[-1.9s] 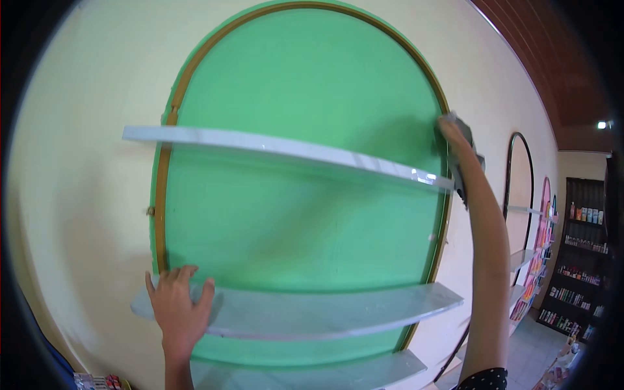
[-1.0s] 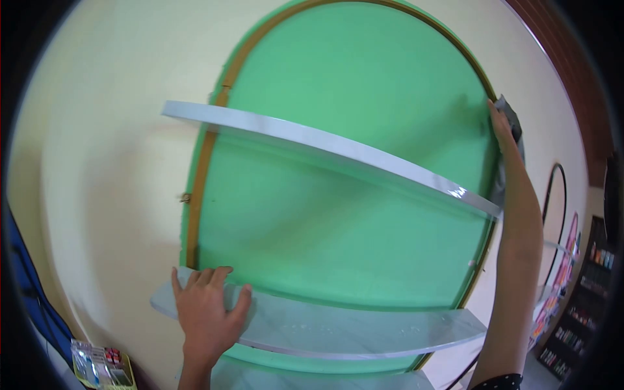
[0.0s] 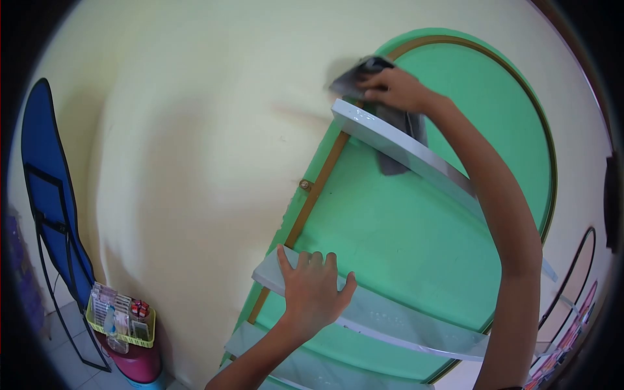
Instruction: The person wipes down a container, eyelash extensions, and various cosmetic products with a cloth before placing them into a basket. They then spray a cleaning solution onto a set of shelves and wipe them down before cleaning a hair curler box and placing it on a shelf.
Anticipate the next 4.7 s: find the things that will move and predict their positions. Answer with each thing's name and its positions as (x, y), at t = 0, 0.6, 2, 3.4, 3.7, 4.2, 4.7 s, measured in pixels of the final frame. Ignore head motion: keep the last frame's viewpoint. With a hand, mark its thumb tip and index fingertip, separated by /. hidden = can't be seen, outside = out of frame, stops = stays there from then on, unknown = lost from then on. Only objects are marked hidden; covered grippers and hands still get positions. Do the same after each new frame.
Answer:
gray cleaning cloth: (385, 99) (485, 137) (427, 167) (402, 137) (433, 182) (488, 343) (445, 335)
left hand: (347, 276)/(328, 259) (347, 275)/(328, 264) (343, 275)/(326, 264) (345, 272)/(330, 262) (342, 269)/(327, 258) (342, 259)/(332, 241) (274, 286)/(294, 262)
right hand: (367, 94)/(360, 84) (489, 98)/(481, 82) (421, 159)/(432, 158) (357, 107)/(369, 129) (418, 140)/(422, 159) (500, 326)/(495, 326) (448, 328)/(436, 316)

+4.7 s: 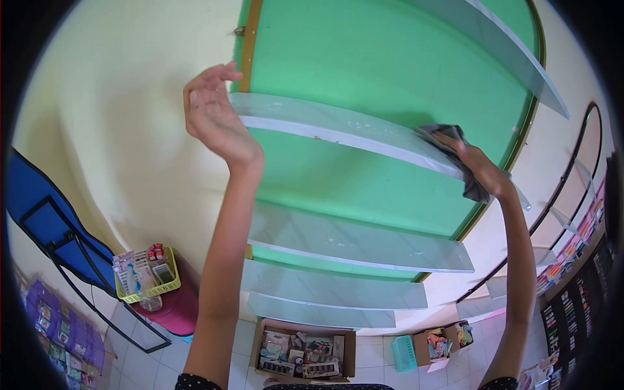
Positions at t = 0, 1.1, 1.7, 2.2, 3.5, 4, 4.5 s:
gray cleaning cloth: (458, 156) (462, 162) (484, 170) (263, 88) (454, 251) (371, 237) (247, 210)
left hand: (199, 94)/(220, 68) (225, 322)/(231, 320) (256, 326)/(261, 325) (250, 332)/(254, 329) outside outside outside
right hand: (458, 141)/(441, 137) (460, 158)/(447, 146) (476, 161)/(468, 151) (243, 101)/(247, 98) (455, 245)/(450, 240) (365, 243)/(360, 226) (237, 228)/(237, 212)

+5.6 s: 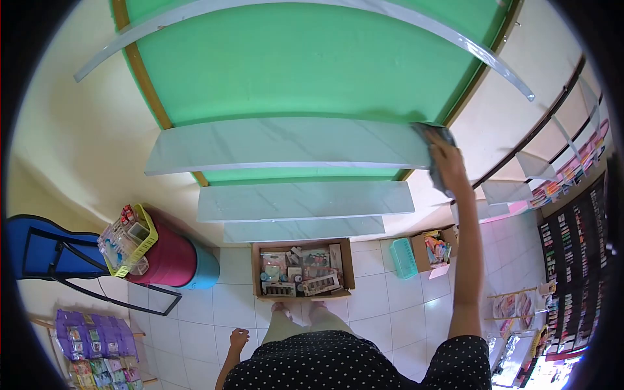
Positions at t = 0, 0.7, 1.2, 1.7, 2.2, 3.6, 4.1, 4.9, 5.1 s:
gray cleaning cloth: (438, 152) (429, 264) (423, 292) (393, 333) (395, 334) (342, 373) stops
left hand: (247, 331)/(246, 332) (341, 330)/(345, 325) (379, 333)/(392, 328) (392, 323)/(395, 320) (396, 328)/(395, 324) (350, 335)/(345, 332) (331, 266)/(336, 264) (334, 264)/(343, 265) (333, 263)/(342, 265)
right hand: (433, 146)/(428, 132) (426, 249)/(422, 249) (454, 270)/(447, 279) (408, 333)/(404, 331) (389, 336)/(393, 322) (380, 325)/(376, 318) (338, 288)/(341, 287) (347, 287)/(348, 284) (348, 287)/(349, 285)

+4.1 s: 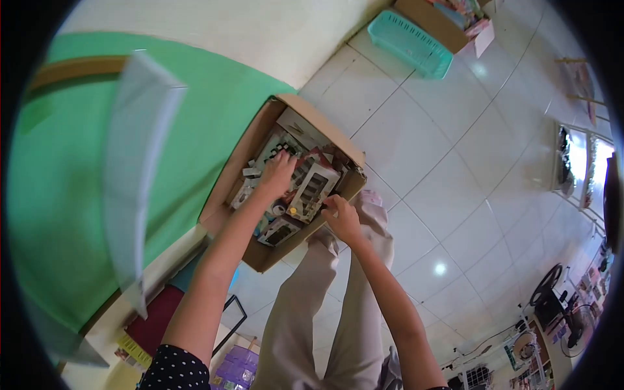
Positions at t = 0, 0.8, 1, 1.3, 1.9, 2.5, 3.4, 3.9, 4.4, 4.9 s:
white hair curler box: (304, 132) (311, 141) (312, 138) (308, 144) (311, 142) (245, 207) outside hidden hidden hidden
left hand: (287, 172)/(293, 160) (307, 141)/(322, 130) (307, 141)/(322, 130) (294, 145)/(299, 139) (297, 141)/(311, 130) (248, 242)/(236, 219) unknown
right hand: (324, 213)/(328, 203) (345, 179)/(345, 172) (347, 180)/(347, 173) (362, 193)/(361, 186) (378, 220)/(376, 215) (362, 369)/(364, 357) unknown

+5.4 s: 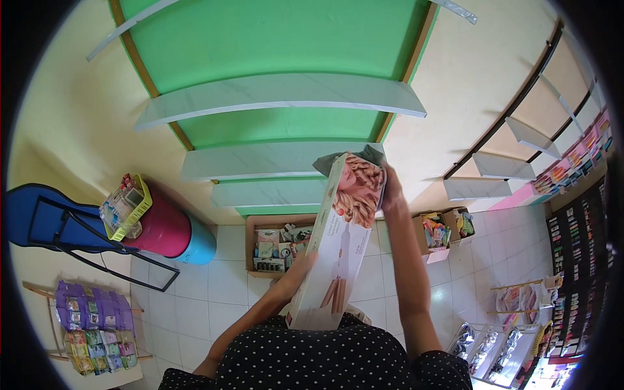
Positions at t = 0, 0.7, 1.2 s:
gray cleaning cloth: (363, 159) (352, 289) (355, 267)
left hand: (314, 248)/(327, 243) (313, 255)/(312, 241) (309, 252)/(311, 233)
right hand: (374, 157)/(354, 154) (355, 267)/(343, 266) (335, 295)/(348, 273)

